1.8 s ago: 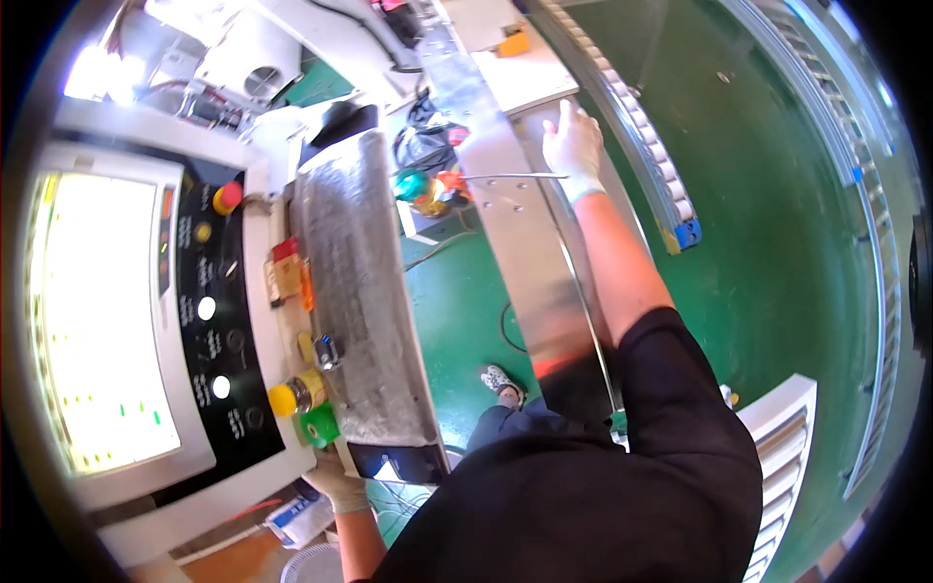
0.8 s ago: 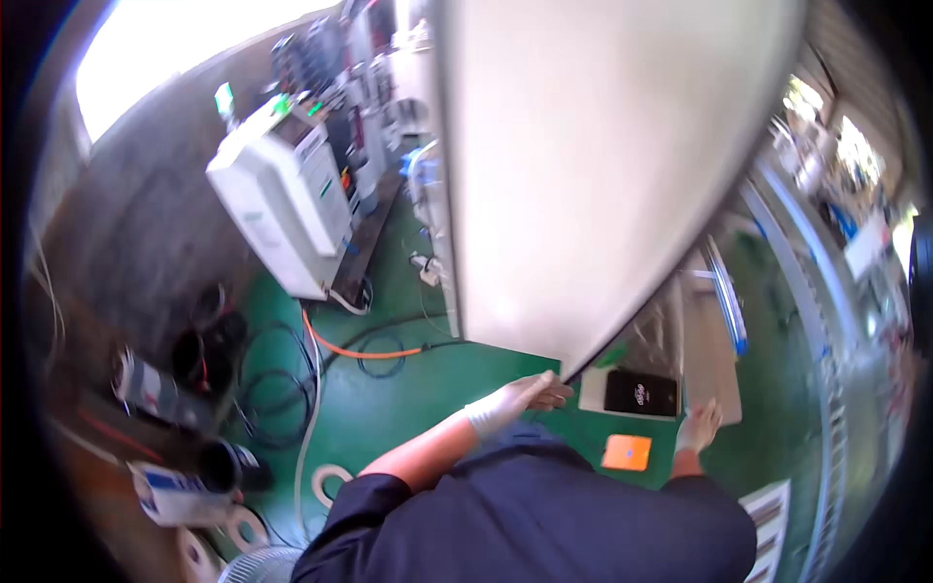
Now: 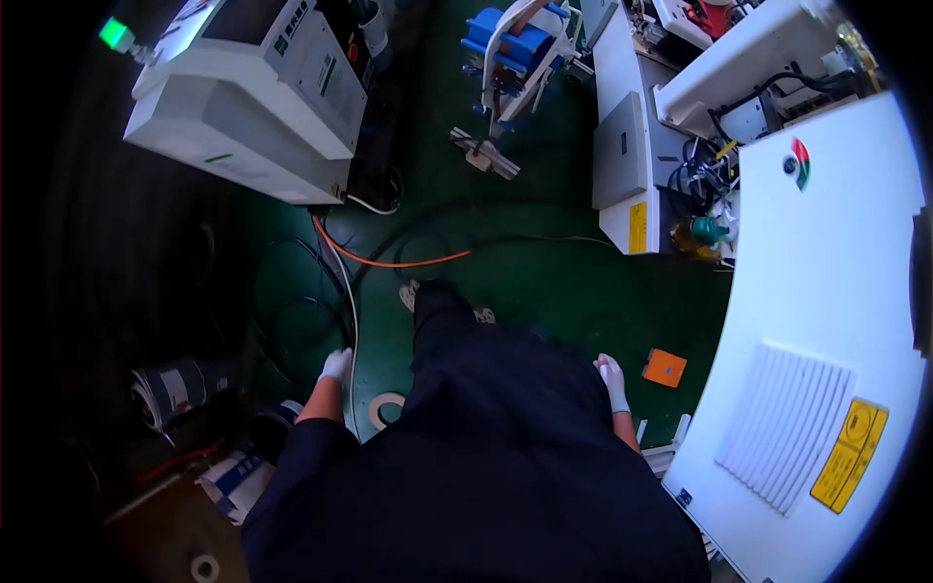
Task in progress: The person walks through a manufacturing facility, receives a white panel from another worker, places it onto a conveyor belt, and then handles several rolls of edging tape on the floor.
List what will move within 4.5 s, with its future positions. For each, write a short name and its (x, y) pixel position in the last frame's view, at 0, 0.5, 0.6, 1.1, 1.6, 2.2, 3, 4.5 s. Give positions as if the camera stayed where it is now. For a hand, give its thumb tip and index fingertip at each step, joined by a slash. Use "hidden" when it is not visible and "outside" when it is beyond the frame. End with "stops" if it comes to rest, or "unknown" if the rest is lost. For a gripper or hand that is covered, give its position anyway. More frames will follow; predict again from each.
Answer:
left hand: (361, 346)/(358, 352) (365, 190)/(368, 197) (372, 157)/(375, 165) (438, 70)/(431, 78) (408, 47)/(401, 55) outside outside outside
right hand: (605, 361)/(601, 358) (536, 228)/(543, 229) (524, 171)/(531, 172) (463, 61)/(470, 63) (496, 45)/(489, 51) outside outside outside

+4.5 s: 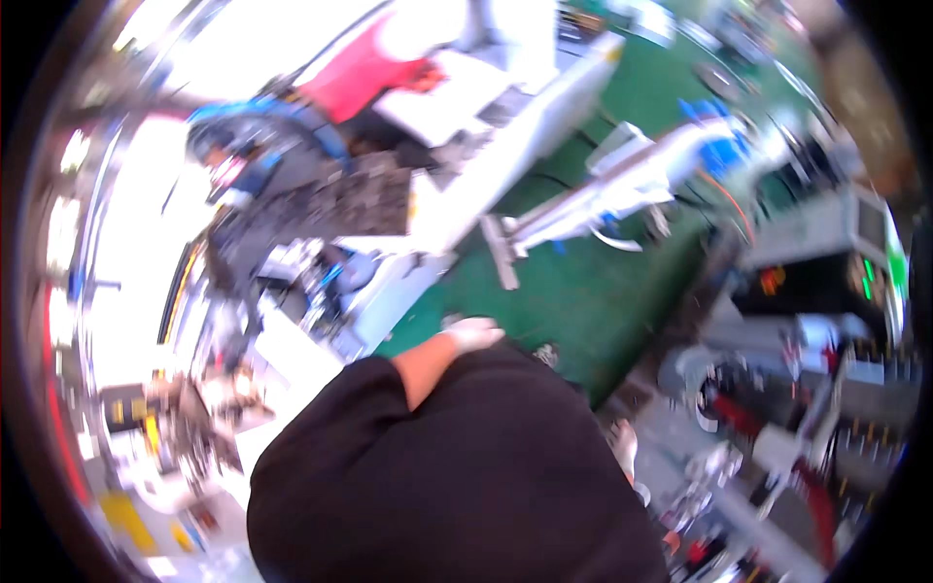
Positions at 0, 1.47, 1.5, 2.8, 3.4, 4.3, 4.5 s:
left hand: (491, 340)/(484, 340) (669, 138)/(665, 116) (680, 138)/(676, 114) (677, 132)/(657, 117) (666, 137)/(650, 129) (609, 200)/(592, 197) (601, 189)/(585, 200)
right hand: (621, 423)/(616, 417) (676, 373)/(674, 374) (684, 364)/(681, 366) (689, 98)/(678, 94) (685, 112)/(677, 111) (712, 111)/(711, 114) (736, 106)/(733, 109)

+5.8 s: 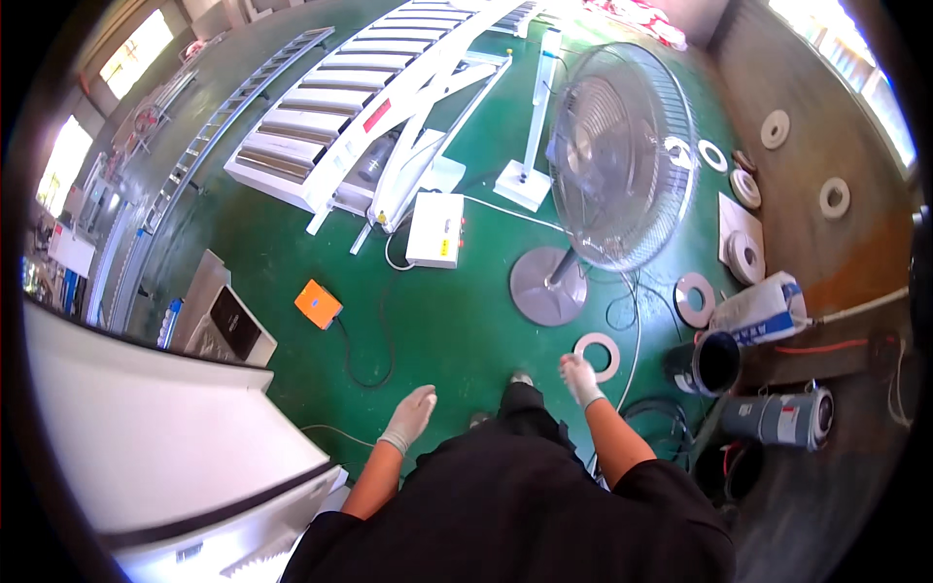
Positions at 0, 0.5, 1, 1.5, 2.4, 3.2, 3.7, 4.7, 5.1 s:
white paper sheet with QR code: (442, 175) (442, 175) (442, 175) (442, 175) (463, 163) (436, 131) (395, 193) (397, 123) (451, 87)
left hand: (429, 398)/(428, 391) (446, 335)/(442, 337) (387, 147)/(379, 140) (396, 93)/(393, 74) (385, 85)/(381, 72) (445, 132)/(436, 119) (388, 210)/(392, 214) (383, 114)/(390, 117) (413, 96)/(400, 88)
right hand: (561, 364)/(558, 362) (447, 273)/(449, 272) (486, 229)/(496, 236) (481, 160)/(484, 165) (485, 162)/(487, 162) (450, 131)/(445, 135) (435, 147)/(435, 158) (444, 120)/(442, 120) (475, 86)/(471, 88)

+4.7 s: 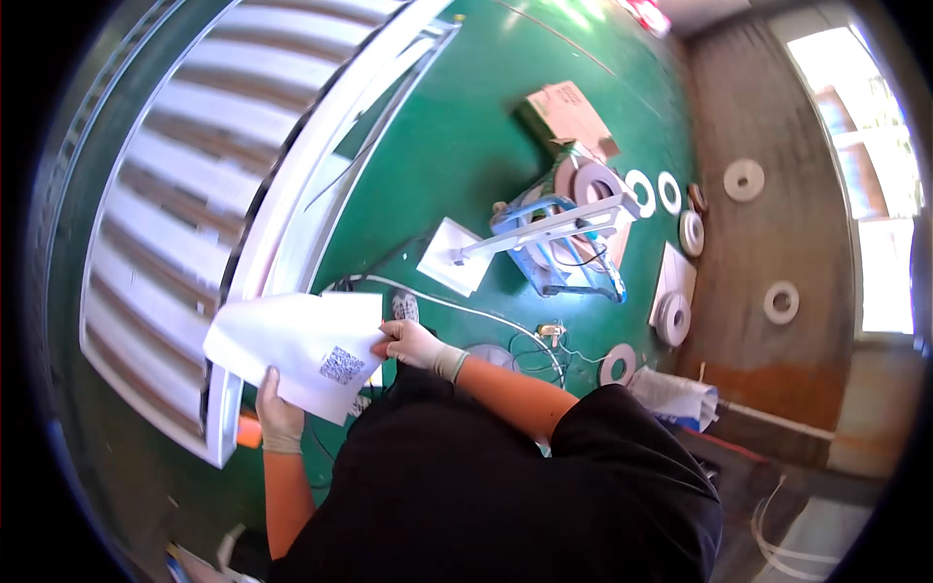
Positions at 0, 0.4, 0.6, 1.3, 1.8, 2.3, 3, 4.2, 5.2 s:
white paper sheet with QR code: (299, 347) (394, 239) (383, 266) (316, 408) (392, 536) (292, 526) (166, 474) (133, 450) (56, 280)
left hand: (278, 368)/(287, 352) (317, 303)/(285, 270) (359, 318)/(352, 271) (314, 408)/(315, 398) (393, 534)/(391, 529) (311, 513)/(306, 507) (178, 485)/(173, 476) (143, 468)/(148, 467) (49, 290)/(53, 287)
right hand: (382, 347)/(376, 341) (432, 261)/(424, 260) (406, 287)/(405, 289) (324, 381)/(317, 381) (244, 419)/(225, 408) (208, 349)/(191, 333) (208, 388)/(186, 363) (95, 292)/(90, 273) (75, 253)/(77, 237)

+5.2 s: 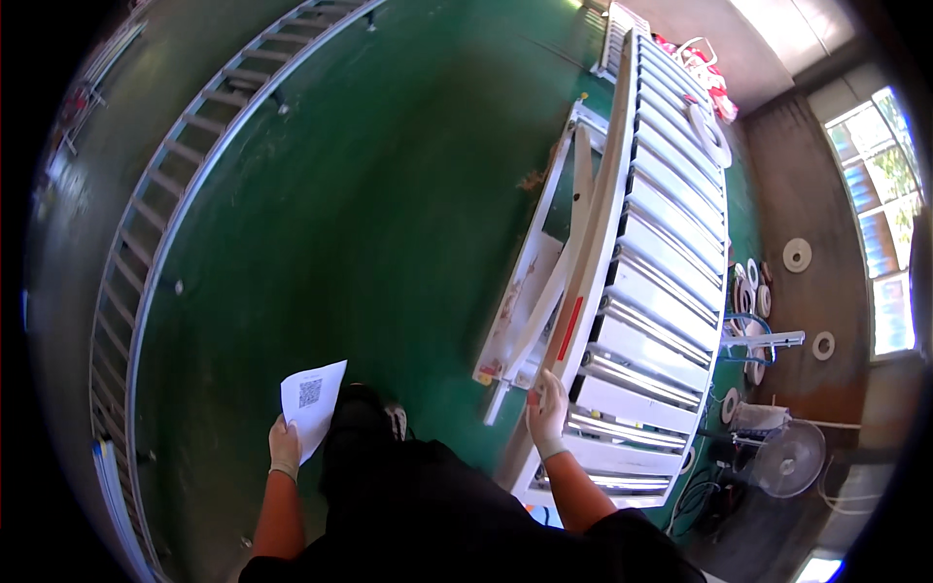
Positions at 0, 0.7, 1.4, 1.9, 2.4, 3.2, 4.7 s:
white paper sheet with QR code: (312, 405) (375, 151) (432, 69) outside (566, 5) (654, 29) (737, 121)
left hand: (294, 423)/(298, 415) (363, 136)/(368, 140) (422, 65)/(418, 69) outside outside/(560, 3) (653, 25)/(651, 27) (736, 114)/(733, 116)
right hand: (533, 394)/(544, 374) (558, 183)/(562, 182) (576, 50)/(576, 56) (615, 45)/(614, 49) (653, 44)/(660, 50) (657, 54)/(664, 63) (698, 100)/(691, 100)

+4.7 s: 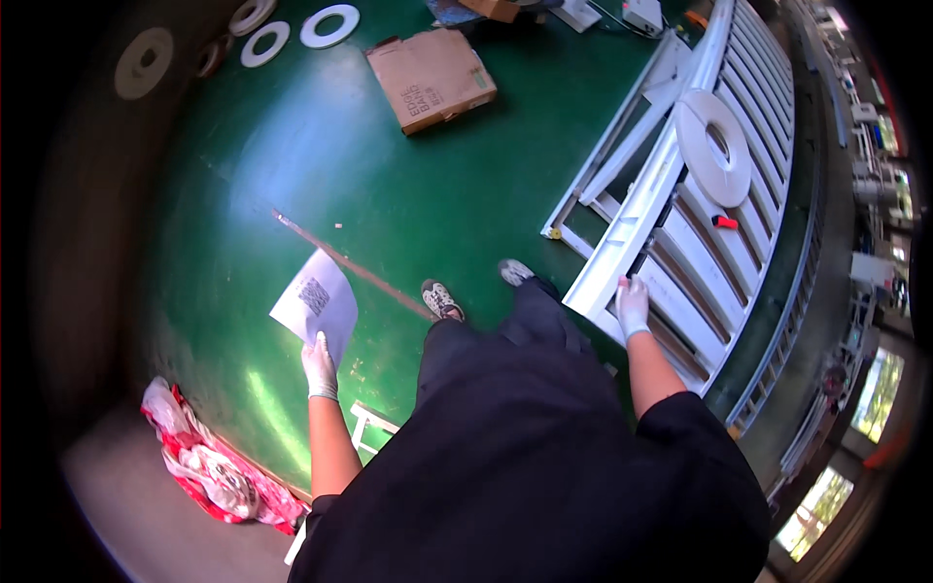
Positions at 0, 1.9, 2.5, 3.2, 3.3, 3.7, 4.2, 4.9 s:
white paper sheet with QR code: (318, 305) (312, 86) (310, 90) (268, 111) (275, 103) (299, 34) outside outside
empty torn cardboard box: (432, 80) (425, 62) (476, 73) outside outside (282, 7) stops
left hand: (321, 332)/(324, 327) (305, 88)/(315, 84) (310, 92)/(318, 88) (277, 102)/(282, 106) (265, 108)/(271, 111) (307, 30)/(311, 38) outside outside
right hand: (621, 280)/(631, 277) (393, 45)/(392, 40) (428, 69)/(432, 73) outside outside outside outside outside

